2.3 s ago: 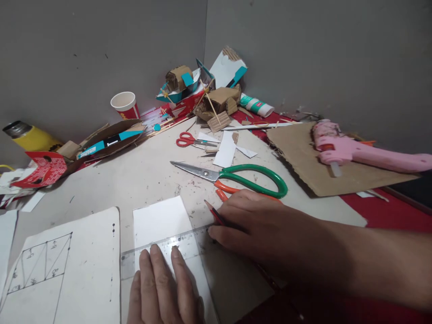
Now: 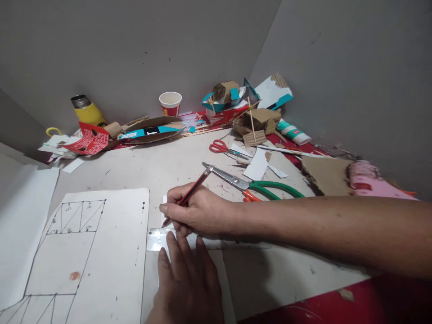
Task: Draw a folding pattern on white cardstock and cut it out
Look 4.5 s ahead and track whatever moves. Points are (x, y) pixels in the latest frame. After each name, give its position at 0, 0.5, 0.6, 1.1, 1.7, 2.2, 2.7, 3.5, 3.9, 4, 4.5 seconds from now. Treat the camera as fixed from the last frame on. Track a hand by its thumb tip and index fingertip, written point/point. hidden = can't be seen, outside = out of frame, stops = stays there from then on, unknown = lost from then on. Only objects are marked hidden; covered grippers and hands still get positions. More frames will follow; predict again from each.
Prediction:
red pencil: (188, 195) (181, 191) (177, 190) (175, 189) (182, 195) (190, 194) (198, 195) (211, 204) (218, 209) (220, 210) (229, 216)
left hand: (206, 269)/(198, 243) (205, 270)/(198, 243) (205, 271)/(197, 243) (203, 271)/(196, 243) (203, 269)/(196, 242) (201, 271)/(197, 242) (197, 270)/(197, 242) (192, 269)/(195, 241) (196, 269)/(194, 242) (196, 269)/(195, 241) (193, 270)/(195, 241)
right hand: (161, 209)/(175, 218) (159, 208)/(171, 216) (160, 209)/(170, 216) (160, 210)/(172, 215) (163, 216)/(181, 219) (171, 214)/(190, 219) (180, 215)/(203, 215) (194, 218)/(220, 221) (201, 221)/(225, 223) (203, 221)/(226, 223) (209, 222)/(233, 230)

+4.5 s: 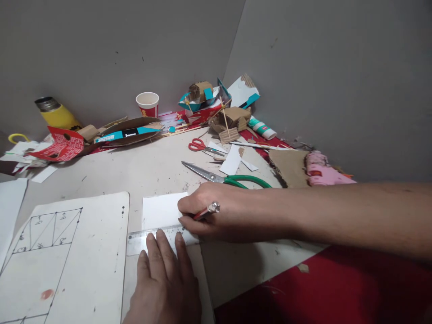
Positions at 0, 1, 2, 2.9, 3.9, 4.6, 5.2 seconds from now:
red pencil: (202, 213) (247, 244) (248, 268) (304, 198) (351, 216) (347, 214) (288, 246)
clear plastic ruler: (188, 238) (193, 244) (193, 252) (255, 161) (273, 197) (255, 203) (178, 293)
white cardstock sheet: (172, 257) (172, 257) (189, 273) hidden (176, 286) (206, 285) (206, 281)
left hand: (175, 268)/(176, 240) (170, 271)/(185, 245) (151, 210)/(144, 216) unknown
right hand: (185, 221)/(204, 226) (212, 241)/(203, 229) (237, 264)/(222, 254) (258, 172)/(254, 182) (274, 196)/(261, 199) (270, 203)/(255, 197) (226, 232)/(223, 226)

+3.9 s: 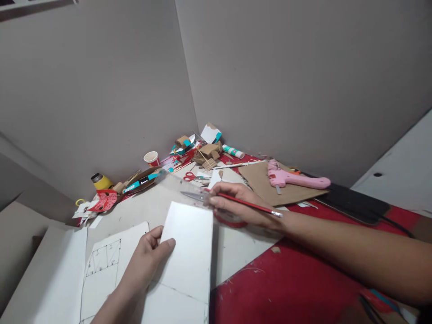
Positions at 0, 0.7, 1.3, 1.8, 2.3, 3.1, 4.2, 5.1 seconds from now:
red pencil: (244, 202) (243, 202) (237, 228) (231, 224) (233, 229) (213, 218) (212, 212) (211, 226)
clear plastic ruler: (213, 202) (207, 207) (184, 272) (180, 270) (181, 269) (184, 274) (182, 268) (184, 275)
white cardstock sheet: (182, 265) (203, 268) (207, 268) stops
left hand: (179, 239)/(182, 231) (172, 229)/(169, 245) (178, 234)/(177, 233) (178, 235)/(168, 221) (180, 237)/(167, 221) (182, 237)/(167, 218) (183, 242)/(165, 224) (184, 244)/(168, 223)
right hand: (208, 201)/(213, 204) (206, 204)/(212, 204) (201, 227)/(202, 226) (200, 221)/(201, 227) (201, 222)/(200, 228) (189, 213)/(183, 227) (191, 215)/(191, 225) (192, 239)/(191, 241)

